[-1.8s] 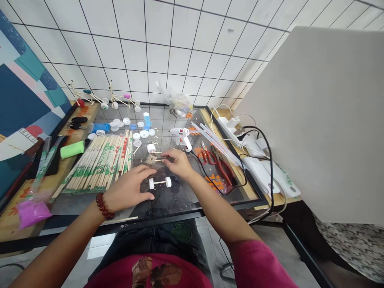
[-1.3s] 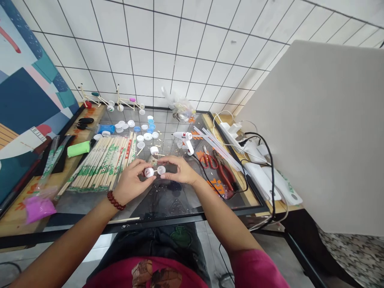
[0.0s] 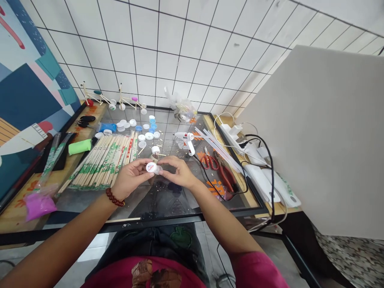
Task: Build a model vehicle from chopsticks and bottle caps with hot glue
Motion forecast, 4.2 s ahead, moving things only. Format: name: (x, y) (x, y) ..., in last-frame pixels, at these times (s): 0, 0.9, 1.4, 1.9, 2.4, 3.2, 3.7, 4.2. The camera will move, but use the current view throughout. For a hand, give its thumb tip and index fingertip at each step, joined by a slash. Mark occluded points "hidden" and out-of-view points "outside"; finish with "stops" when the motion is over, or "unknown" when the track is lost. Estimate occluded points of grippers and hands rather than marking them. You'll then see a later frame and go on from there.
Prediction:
axle with two white bottle-cap wheels: (154, 169) (154, 174) (154, 172) (161, 177) stops
left hand: (156, 174)/(153, 162) (153, 175)/(152, 167) (152, 171)/(154, 165) (156, 182)/(160, 168) (157, 181)/(161, 166) (112, 222)/(114, 221) (113, 220)/(115, 229) (115, 231)/(115, 225)
right hand: (158, 174)/(157, 165) (158, 172)/(158, 175) (159, 173)/(159, 175) (166, 178)/(160, 175) (169, 183)/(164, 166) (166, 183)/(168, 184) (175, 218)/(175, 221) (226, 172)/(224, 170)

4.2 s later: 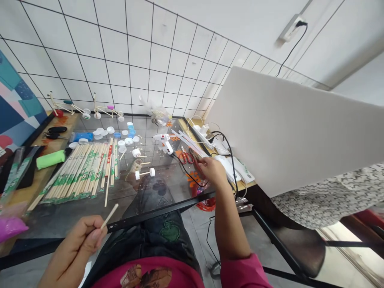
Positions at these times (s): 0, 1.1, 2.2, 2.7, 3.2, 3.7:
bare wooden chopstick piece: (109, 218) (132, 196) (135, 200) (135, 200) hidden hidden
red-handled pliers: (199, 166) (197, 170) (165, 210) (163, 211) (177, 188) (180, 178)
left hand: (102, 231)/(101, 228) (136, 193)/(136, 197) (138, 198)/(139, 205) (137, 198)/(141, 205) (91, 184)/(93, 185) (97, 175)/(98, 179)
right hand: (199, 163)/(198, 163) (197, 186)/(197, 193) (167, 233)/(172, 238) (170, 233)/(168, 239) (179, 204)/(182, 210) (181, 189)/(184, 195)

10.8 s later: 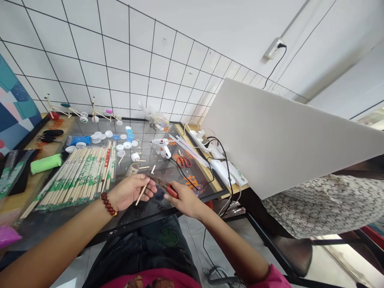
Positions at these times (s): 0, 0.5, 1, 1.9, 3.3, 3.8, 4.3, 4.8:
bare wooden chopstick piece: (144, 187) (152, 171) (147, 176) (148, 185) (144, 180) (141, 178) (134, 187) (132, 178)
red-handled pliers: (169, 189) (166, 182) (160, 183) (161, 192) (159, 185) (155, 184) (155, 182) (167, 169)
left hand: (155, 180)/(152, 184) (154, 171)/(148, 182) (150, 181)/(144, 191) (153, 188)/(146, 201) (150, 183)/(149, 189) (151, 182)/(145, 191) (147, 173)/(142, 187) (140, 169)/(145, 171)
right hand: (164, 196)/(167, 193) (165, 188)/(169, 182) (162, 189)/(166, 173) (162, 196)/(164, 171) (164, 194)/(162, 189) (155, 192)/(158, 189) (156, 190)/(157, 185) (166, 183)/(163, 176)

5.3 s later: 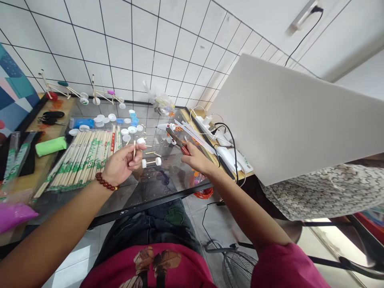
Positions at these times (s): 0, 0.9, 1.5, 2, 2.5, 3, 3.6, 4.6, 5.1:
bare wooden chopstick piece: (134, 150) (145, 174) (149, 173) (149, 174) (148, 178) (151, 167) (151, 171) (149, 179) (151, 173)
red-handled pliers: (181, 145) (168, 169) (173, 169) (173, 172) (170, 174) (175, 170) (170, 177) stops
left hand: (138, 145)/(145, 149) (155, 162)/(157, 169) (156, 167)/(161, 164) (157, 165)/(158, 169) (158, 169)/(158, 174) (159, 165)/(160, 171) (161, 168)/(153, 180) (159, 171)/(160, 177) (160, 171)/(157, 178)
right hand: (183, 158)/(183, 152) (172, 184)/(163, 166) (176, 184)/(167, 171) (172, 186)/(164, 172) (171, 189)/(163, 179) (175, 181)/(170, 174) (175, 190)/(167, 168) (176, 189)/(168, 181) (171, 185)/(174, 182)

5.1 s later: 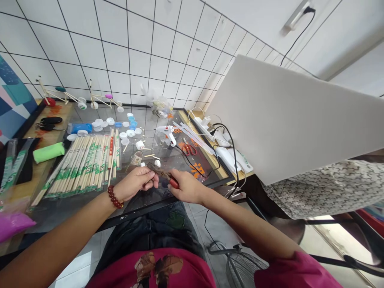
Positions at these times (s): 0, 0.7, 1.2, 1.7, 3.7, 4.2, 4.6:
bare wooden chopstick piece: (150, 177) (147, 171) (146, 167) (151, 168) hidden (157, 164) (157, 175)
red-handled pliers: (169, 179) (169, 175) (169, 161) (178, 161) (177, 169) (180, 164) (180, 164)
left hand: (160, 174)/(157, 181) (156, 165)/(154, 177) (153, 163)/(153, 168) (155, 168)/(157, 165) (113, 93)/(113, 98) (161, 159)/(151, 156) (151, 171)/(151, 169)
right hand: (171, 188)/(173, 185) (169, 179)/(169, 176) (172, 170)/(173, 165) (174, 167)/(185, 161) (178, 174)/(182, 162) (164, 173)/(161, 168) (168, 182)/(164, 186)

